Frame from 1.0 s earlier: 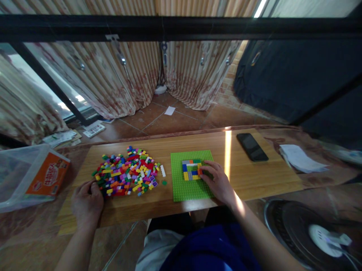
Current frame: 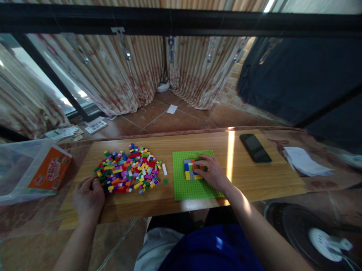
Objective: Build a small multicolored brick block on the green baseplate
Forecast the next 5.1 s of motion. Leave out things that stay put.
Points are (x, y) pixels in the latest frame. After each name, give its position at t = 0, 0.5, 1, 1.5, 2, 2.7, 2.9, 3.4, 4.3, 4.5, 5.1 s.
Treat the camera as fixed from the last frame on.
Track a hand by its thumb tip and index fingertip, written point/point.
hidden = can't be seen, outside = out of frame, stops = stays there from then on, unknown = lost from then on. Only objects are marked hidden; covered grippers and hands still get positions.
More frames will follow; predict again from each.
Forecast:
right hand: (195, 169)/(193, 165) (198, 164)/(198, 165) (195, 167)/(193, 167) (195, 167)/(193, 166) (206, 161)/(205, 160) (194, 163)/(195, 155) (194, 163)/(195, 155) (193, 163)/(194, 154) (140, 174)/(137, 172) (143, 169)/(140, 169) (121, 173)/(117, 169)

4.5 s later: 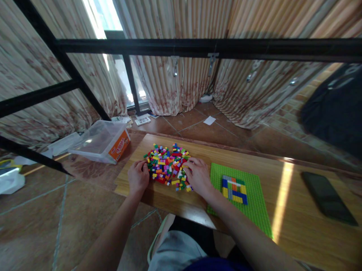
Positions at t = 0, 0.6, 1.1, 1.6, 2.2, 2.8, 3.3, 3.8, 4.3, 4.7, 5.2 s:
small red brick: hidden (169, 161) (185, 168) (200, 177) (207, 182) (208, 182) (211, 182) (211, 183) (207, 177) (204, 174) (200, 169)
small red-orange brick: hidden hidden hidden (198, 181) (208, 186) (208, 186) hidden hidden hidden hidden (197, 167)
right hand: (184, 167)/(180, 166) (168, 164)/(165, 160) (188, 169)/(183, 167) (202, 177)/(197, 177) (211, 181)/(206, 177) (210, 182)/(204, 178) (214, 180)/(207, 177) (212, 179)/(206, 177) (197, 168)/(192, 168) (188, 166)/(184, 160) (193, 170)/(190, 166)

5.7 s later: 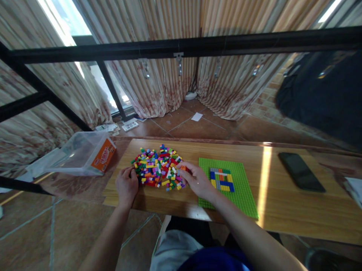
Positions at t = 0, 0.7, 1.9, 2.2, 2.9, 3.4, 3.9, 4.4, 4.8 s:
small red brick: (186, 169) (199, 192) (209, 212) (229, 196) (244, 188) (242, 187) (226, 175) (225, 176) (230, 175)
small red-orange brick: (183, 169) (194, 191) (203, 210) (178, 181) hidden hidden hidden hidden hidden
left hand: (133, 170)/(136, 169) (130, 170)/(129, 168) (205, 207)/(202, 206) (180, 184)/(178, 179) (171, 174)/(170, 170) stops
right hand: (179, 171)/(176, 170) (192, 196)/(190, 191) (207, 217)/(205, 213) (227, 199)/(227, 194) (244, 190)/(240, 185) (241, 190)/(238, 185) (227, 179)/(224, 175) (226, 180)/(223, 175) (230, 174)/(228, 173)

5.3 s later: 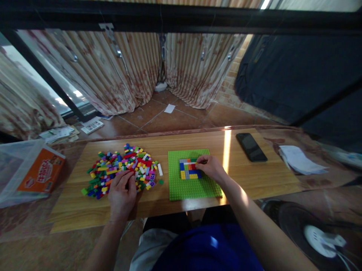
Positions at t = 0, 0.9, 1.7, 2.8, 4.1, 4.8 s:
right hand: (196, 165)/(196, 164) (196, 166)/(195, 164) (194, 167)/(195, 164) (192, 161)/(195, 161) (207, 154)/(204, 152) (189, 173)/(182, 166)

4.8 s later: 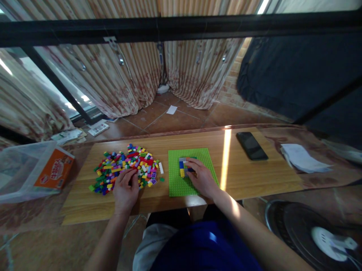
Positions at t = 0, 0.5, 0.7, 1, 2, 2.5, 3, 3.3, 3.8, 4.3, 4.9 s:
dark green brick piece: hidden hidden hidden hidden hidden hidden hidden hidden (98, 186) (139, 176) (161, 178)
left hand: (137, 175)/(138, 172) (133, 177)/(135, 172) (133, 178)/(135, 173) (144, 181)/(142, 174) (145, 176)/(146, 172) (131, 175)/(134, 166) (93, 189)/(96, 180) (98, 189)/(99, 178) (99, 186)/(96, 182) (141, 181)/(140, 175) (154, 182)/(152, 176)
right hand: (189, 171)/(183, 165) (180, 178)/(180, 162) (182, 179)/(182, 164) stops

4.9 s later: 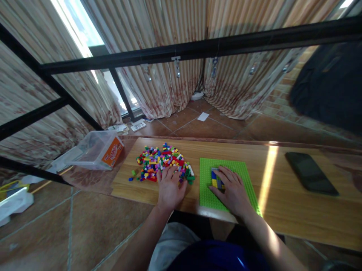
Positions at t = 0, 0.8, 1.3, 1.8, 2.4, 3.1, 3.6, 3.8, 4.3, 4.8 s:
left hand: (184, 180)/(183, 174) (143, 178)/(141, 170) (143, 173)/(143, 169) (142, 171)/(143, 169) (133, 170)/(131, 164) (138, 172)/(136, 164) (152, 178)/(153, 174) (155, 176)/(156, 173) (157, 180)/(153, 171) (156, 183)/(155, 177)

